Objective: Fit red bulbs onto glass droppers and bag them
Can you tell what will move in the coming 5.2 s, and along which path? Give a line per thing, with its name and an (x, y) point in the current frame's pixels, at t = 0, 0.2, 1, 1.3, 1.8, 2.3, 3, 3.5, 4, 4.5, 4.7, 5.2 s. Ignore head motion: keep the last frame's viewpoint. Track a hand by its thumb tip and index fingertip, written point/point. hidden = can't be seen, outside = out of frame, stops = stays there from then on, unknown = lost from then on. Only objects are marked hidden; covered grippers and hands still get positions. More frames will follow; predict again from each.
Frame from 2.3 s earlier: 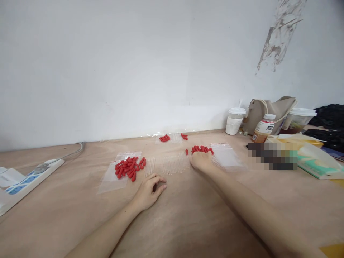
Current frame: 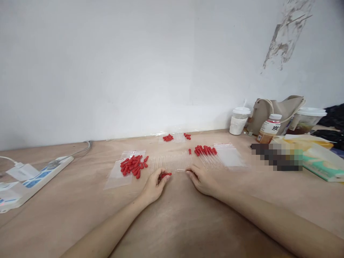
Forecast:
red rubber bulb: (166, 174) (166, 178) (171, 182) (168, 183) (169, 186) (192, 150) (197, 148) hidden hidden hidden hidden hidden
clear glass dropper tube: (184, 171) (180, 174) (181, 180) (180, 181) (178, 184) (198, 157) hidden hidden hidden hidden hidden hidden
red rubber bulb: hidden hidden hidden hidden hidden hidden hidden hidden (146, 158) (157, 162) (170, 180) (169, 180)
clear glass dropper tube: hidden hidden hidden hidden hidden hidden hidden hidden (191, 166) (190, 168) (189, 170) (181, 178)
left hand: (168, 176)/(169, 176) (168, 178)/(169, 178) (174, 183)/(176, 186) (173, 184)/(174, 187) (172, 186)/(174, 188) (167, 183)/(170, 179) (168, 182)/(170, 182) (169, 183)/(171, 182) (146, 156)/(143, 158) (158, 163)/(158, 162) (171, 181)/(172, 179) (173, 182)/(174, 184)
right hand: (190, 172)/(186, 174) (185, 175)/(181, 177) (186, 179)/(180, 180) (184, 181)/(183, 185) (179, 183)/(180, 189) (197, 156)/(196, 156) (192, 156)/(192, 157) (192, 156)/(191, 157) (196, 171)/(191, 168) (196, 171)/(191, 172) (194, 172)/(192, 174) (187, 179)/(185, 183)

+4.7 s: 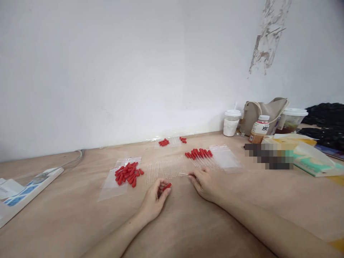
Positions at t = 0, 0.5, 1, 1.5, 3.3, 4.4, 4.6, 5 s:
red rubber bulb: (167, 186) (166, 187) (171, 195) (169, 197) hidden hidden hidden hidden
clear glass dropper tube: (186, 174) (178, 184) (180, 191) (179, 195) hidden hidden hidden hidden
red rubber bulb: hidden hidden hidden hidden hidden (154, 172) (160, 183) (164, 185)
clear glass dropper tube: hidden hidden hidden hidden hidden (181, 173) (180, 175) (175, 181)
left hand: (168, 187)/(169, 185) (170, 188)/(172, 190) (173, 195)/(176, 199) (174, 198)/(175, 201) (168, 194)/(170, 192) (154, 174)/(155, 172) (164, 183)/(160, 184) (165, 187)/(169, 184)
right hand: (192, 176)/(189, 179) (185, 184)/(183, 188) (184, 188)/(182, 192) (183, 193)/(185, 198) unknown

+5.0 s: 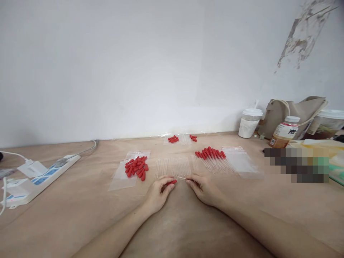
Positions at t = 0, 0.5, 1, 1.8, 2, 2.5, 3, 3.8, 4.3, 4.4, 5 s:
red rubber bulb: (172, 182) (171, 185) (172, 191) (170, 187) (170, 187) (198, 148) hidden hidden hidden hidden hidden
clear glass dropper tube: (184, 179) (182, 186) (183, 188) (184, 185) (184, 188) (207, 157) hidden hidden hidden hidden hidden
red rubber bulb: hidden hidden hidden hidden hidden hidden hidden hidden (153, 173) (164, 176) (172, 182)
clear glass dropper tube: hidden hidden hidden hidden hidden hidden hidden hidden (200, 164) (198, 166) (184, 181)
left hand: (173, 184)/(178, 182) (174, 185)/(177, 188) (178, 192)/(178, 195) (177, 189)/(176, 188) (175, 187)/(174, 188) (173, 188)/(173, 177) (174, 187)/(174, 185) (155, 175)/(153, 177) (153, 174)/(150, 178) (163, 177)/(161, 181) (174, 184)/(177, 183)
right hand: (190, 181)/(184, 183) (186, 186)/(181, 190) (188, 187)/(187, 194) (192, 185)/(191, 188) (191, 188)/(193, 194) (208, 159)/(209, 166) (206, 161)/(210, 168) (198, 160)/(197, 157) (206, 169)/(201, 167) (203, 170)/(199, 171) (193, 183)/(189, 185)

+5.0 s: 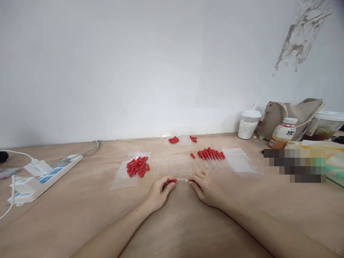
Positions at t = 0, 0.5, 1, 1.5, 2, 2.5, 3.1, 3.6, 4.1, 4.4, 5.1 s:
red rubber bulb: (173, 181) (173, 184) (173, 188) (173, 192) (182, 169) hidden hidden hidden hidden hidden hidden
clear glass dropper tube: (184, 180) (183, 183) (184, 185) (184, 191) (192, 175) hidden hidden hidden hidden hidden hidden
red rubber bulb: hidden hidden hidden hidden hidden hidden hidden (146, 167) (150, 163) (173, 177) (173, 180)
clear glass dropper tube: hidden hidden hidden hidden hidden hidden hidden hidden (202, 159) (194, 165) (183, 179)
left hand: (175, 183)/(177, 183) (175, 186)/(177, 189) (176, 189)/(179, 191) (178, 193)/(179, 195) (172, 187)/(172, 175) (172, 187)/(173, 186) (171, 186)/(172, 184) (148, 168)/(145, 167) (151, 166)/(150, 165) (171, 179)/(170, 177) (176, 182)/(178, 182)
right hand: (193, 182)/(189, 184) (191, 183)/(189, 187) (191, 184)/(188, 188) (189, 188)/(192, 194) (198, 176)/(198, 180) (201, 160)/(204, 165) (194, 161)/(196, 161) (198, 162)/(197, 160) (207, 165)/(203, 164) (198, 170)/(195, 172) (189, 181)/(184, 183)

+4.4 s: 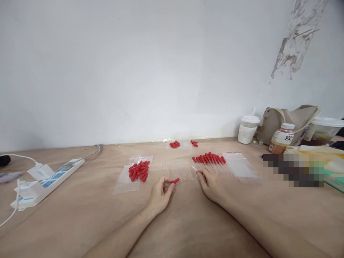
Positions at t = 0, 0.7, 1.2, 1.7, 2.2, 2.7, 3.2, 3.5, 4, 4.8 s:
red rubber bulb: (175, 181) (175, 184) (176, 192) (179, 195) (177, 193) (179, 194) (179, 195) (179, 193) (179, 194) hidden
clear glass dropper tube: (196, 170) (185, 184) (186, 190) (188, 194) (187, 192) (187, 192) (187, 193) (187, 192) (187, 192) hidden
left hand: (173, 183)/(173, 182) (178, 186)/(181, 186) (180, 192)/(183, 195) (183, 196)/(184, 198) (181, 196)/(178, 197) (182, 196)/(177, 201) (182, 196)/(174, 202) (180, 195)/(175, 199) (181, 195)/(184, 196) (173, 188)/(175, 184)
right hand: (200, 175)/(197, 177) (191, 186)/(186, 187) (192, 188)/(188, 192) (191, 192)/(189, 197) (192, 190)/(191, 196) (192, 191)/(191, 197) (191, 191)/(194, 199) (191, 191)/(193, 198) (191, 192)/(191, 198) (203, 163)/(204, 169)

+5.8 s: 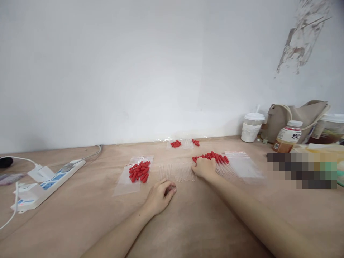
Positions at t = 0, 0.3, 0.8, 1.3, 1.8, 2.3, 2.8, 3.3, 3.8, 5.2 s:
red rubber bulb: hidden hidden (147, 164) (172, 187) (175, 190) (175, 197) (175, 200) (198, 160) hidden hidden
clear glass dropper tube: hidden hidden (199, 169) (190, 179) (185, 190) (185, 194) (185, 198) (207, 166) hidden hidden
left hand: (174, 189)/(176, 188) (164, 179)/(165, 180) (148, 168)/(146, 169) (170, 186)/(171, 189) (175, 191)/(179, 194) (179, 199)/(181, 202) (181, 201)/(181, 203) (173, 193)/(173, 186) (174, 196)/(176, 195) (145, 179)/(143, 181)
right hand: (195, 166)/(198, 168) (195, 166)/(196, 169) (202, 170)/(200, 170) (197, 182)/(192, 184) (192, 191)/(189, 194) (192, 192)/(188, 195) (188, 196)/(189, 203) (204, 167)/(207, 175) (205, 163)/(208, 168) (206, 175)/(205, 176)

